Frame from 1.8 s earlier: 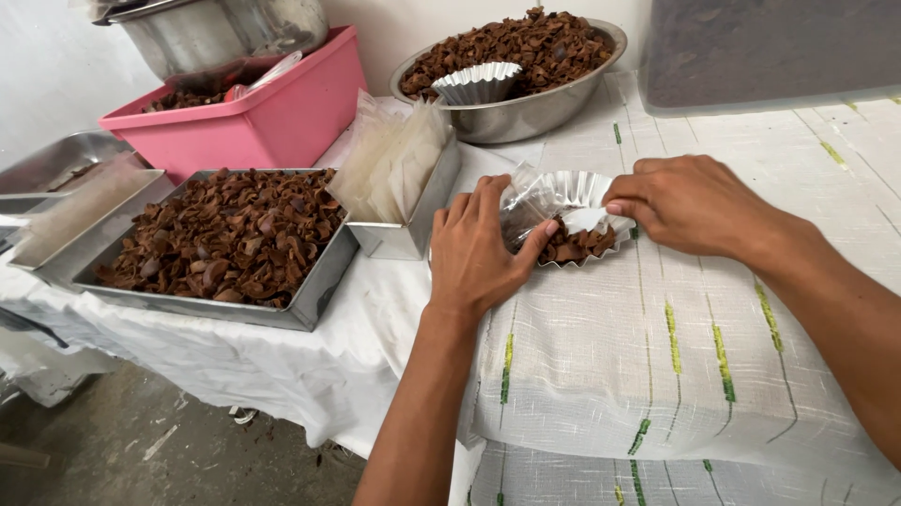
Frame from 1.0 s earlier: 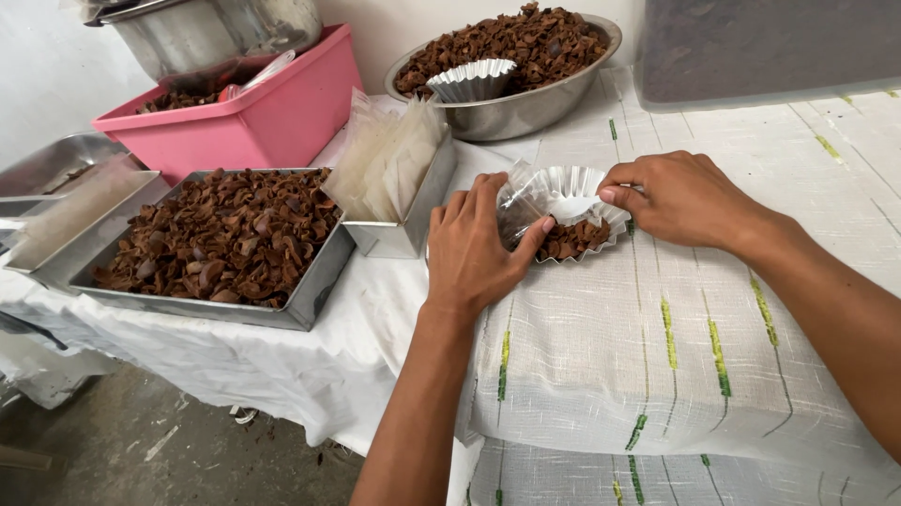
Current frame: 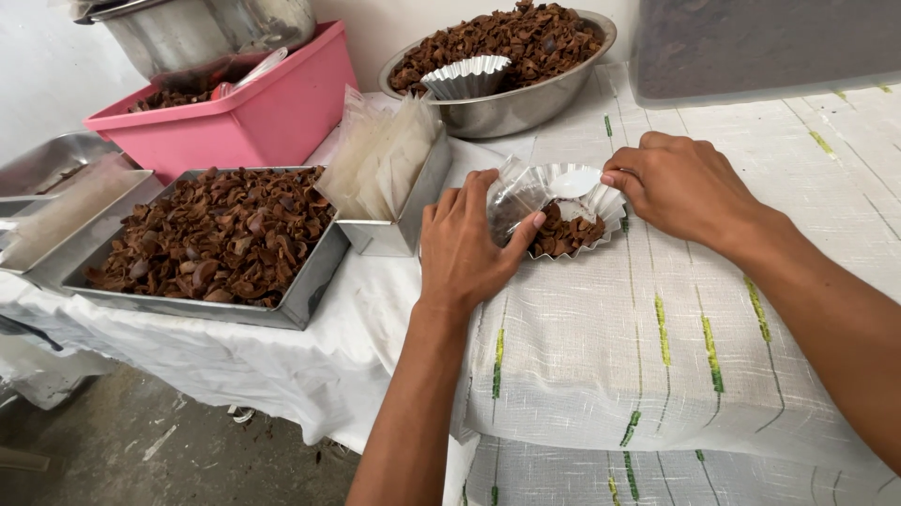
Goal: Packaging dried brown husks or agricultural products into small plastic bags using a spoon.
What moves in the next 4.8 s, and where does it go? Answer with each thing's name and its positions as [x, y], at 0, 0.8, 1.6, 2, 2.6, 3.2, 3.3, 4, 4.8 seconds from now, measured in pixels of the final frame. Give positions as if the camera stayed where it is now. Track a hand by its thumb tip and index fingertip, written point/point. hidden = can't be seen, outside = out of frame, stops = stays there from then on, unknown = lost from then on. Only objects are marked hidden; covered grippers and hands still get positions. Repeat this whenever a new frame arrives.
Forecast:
white plastic spoon: [586, 180] [582, 183] [581, 186] [576, 200] [563, 173] [572, 181] [574, 194] [583, 184] [576, 202]
fluted metal tin with husks: [562, 212] [561, 212] [561, 212] [561, 211] [556, 210] [544, 212] stops
right hand: [612, 177]/[608, 172] [613, 177]/[606, 175] [607, 180]/[604, 180] [602, 192]/[597, 203] [597, 166]/[584, 157] [603, 180]/[589, 168] [624, 180]/[590, 181] [605, 180]/[601, 174] [603, 189]/[593, 191]

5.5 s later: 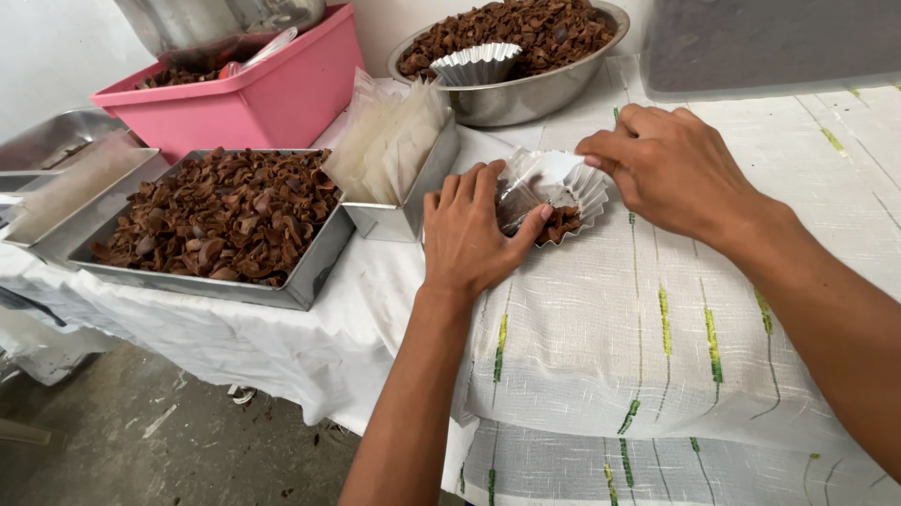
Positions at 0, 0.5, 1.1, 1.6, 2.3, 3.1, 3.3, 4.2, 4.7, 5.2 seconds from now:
white plastic spoon: [569, 163] [570, 198] [584, 154] [577, 157] [596, 164] [578, 165] [571, 172] [573, 187] [585, 154] [582, 178]
small clear plastic bag: [520, 190] [521, 191] [521, 192] [514, 179] [509, 185] [503, 176] [500, 175] [509, 185] stops
left hand: [548, 209]/[498, 165] [549, 209]/[501, 163] [548, 209]/[500, 166] [542, 202]/[497, 162] [535, 196]/[487, 163] [536, 199]/[490, 162] [539, 202]/[490, 162] [535, 198]/[488, 164] [545, 205]/[495, 164] [541, 211]/[491, 170]
right hand: [601, 158]/[587, 149] [594, 186]/[596, 195] [617, 153]/[606, 151] [616, 161]/[603, 153] [616, 162]/[628, 154] [600, 161]/[607, 161] [602, 163]/[610, 169] [589, 183]/[591, 183] [613, 153]/[611, 145] [615, 162]/[616, 167]

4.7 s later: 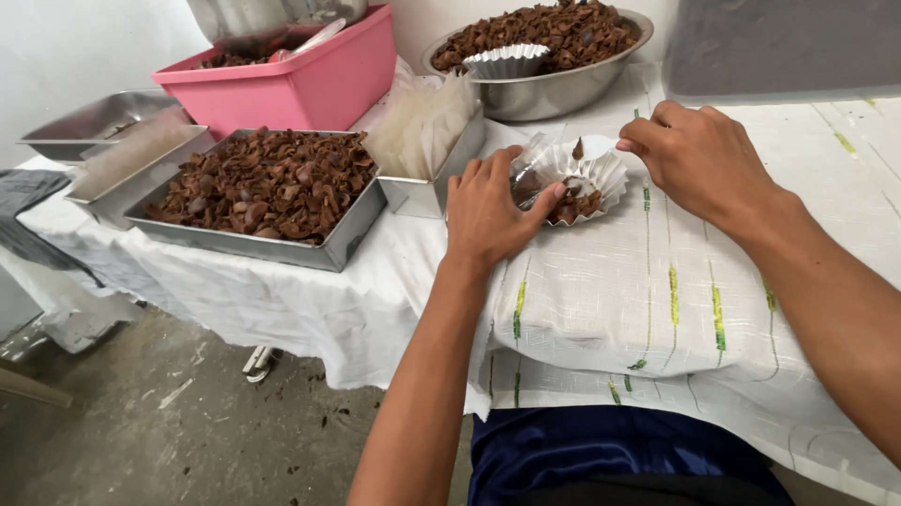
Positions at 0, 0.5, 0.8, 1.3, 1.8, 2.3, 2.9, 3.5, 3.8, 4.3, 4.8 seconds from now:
white plastic spoon: [602, 145] [599, 167] [593, 181] [599, 145] [594, 162] [595, 160] [589, 140] [577, 153] [585, 166] [585, 184] [583, 124]
right hand: [629, 144]/[628, 137] [631, 153]/[631, 158] [618, 169]/[621, 174] [625, 146]/[620, 142] [626, 149]/[614, 151] [623, 157]/[618, 157] [622, 132]/[609, 138] [611, 146]/[594, 155] [619, 157]/[617, 161] [607, 169]/[596, 173] [618, 131]/[607, 123]

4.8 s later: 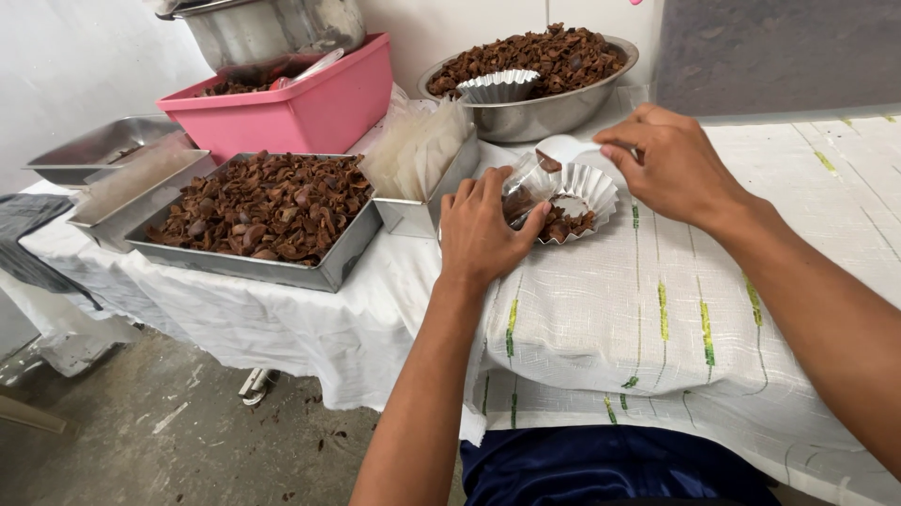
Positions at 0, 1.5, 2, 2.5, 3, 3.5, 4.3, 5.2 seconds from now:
white plastic spoon: [577, 146] [579, 187] [602, 142] [602, 183] [602, 170] [599, 147] [593, 158] [590, 191]
left hand: [547, 208]/[509, 172] [553, 190]/[507, 146] [552, 198]/[514, 153] [549, 201]/[501, 160] stops
right hand: [611, 153]/[601, 145] [592, 196]/[587, 192] [623, 149]/[616, 139] [627, 178]/[618, 171] [626, 174]/[619, 176] [627, 150]/[623, 143] [618, 163]/[615, 159] [605, 191]/[594, 187]

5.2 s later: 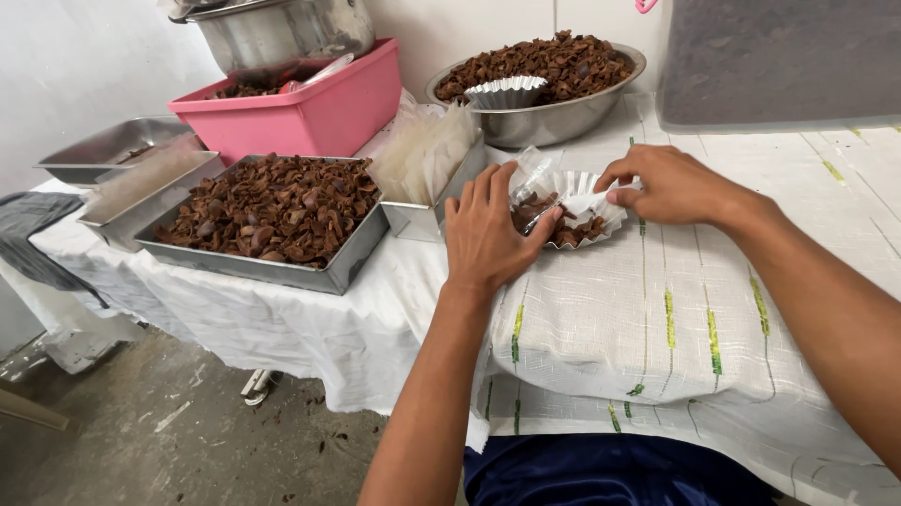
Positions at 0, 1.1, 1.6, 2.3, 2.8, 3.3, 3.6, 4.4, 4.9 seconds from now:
white plastic spoon: [597, 198] [588, 204] [608, 163] [598, 204] [604, 159] [602, 199] [609, 191] [588, 207] [607, 164]
right hand: [612, 198]/[601, 194] [601, 203]/[593, 201] [636, 171]/[626, 165] [612, 204]/[605, 199] [628, 165]/[623, 159] [624, 196]/[617, 194] [633, 189]/[624, 185] [607, 202]/[608, 201] [634, 168]/[629, 163]

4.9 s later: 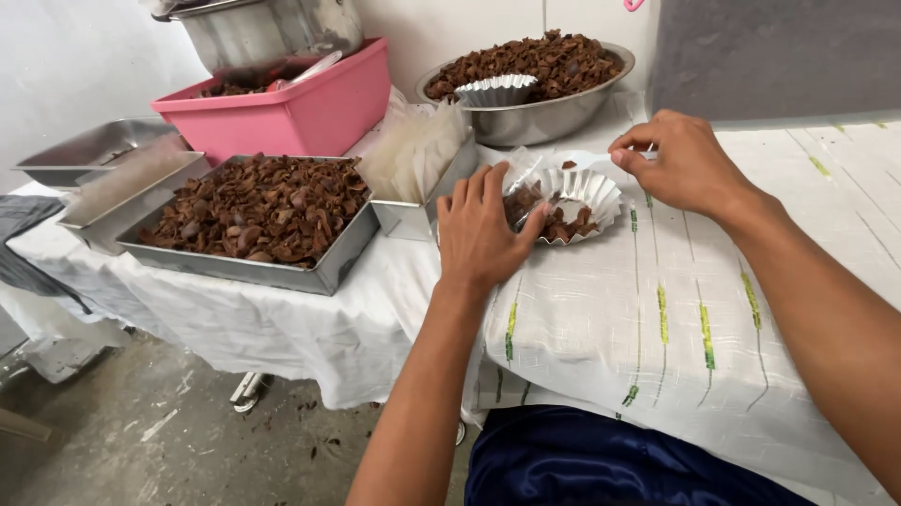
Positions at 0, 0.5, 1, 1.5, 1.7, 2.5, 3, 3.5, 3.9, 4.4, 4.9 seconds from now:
white plastic spoon: [600, 157] [590, 181] [590, 181] [584, 177] [577, 204] [586, 198] [589, 184] [600, 165] [578, 204] [594, 170] [590, 163]
right hand: [626, 161]/[621, 156] [616, 178]/[612, 173] [619, 186]/[611, 181] [615, 177]/[609, 169] [598, 198]/[592, 203] [612, 186]/[606, 183] [613, 179]/[607, 186] [631, 159]/[628, 163] [596, 201]/[595, 206] [617, 170]/[616, 168] [620, 167]/[616, 165]

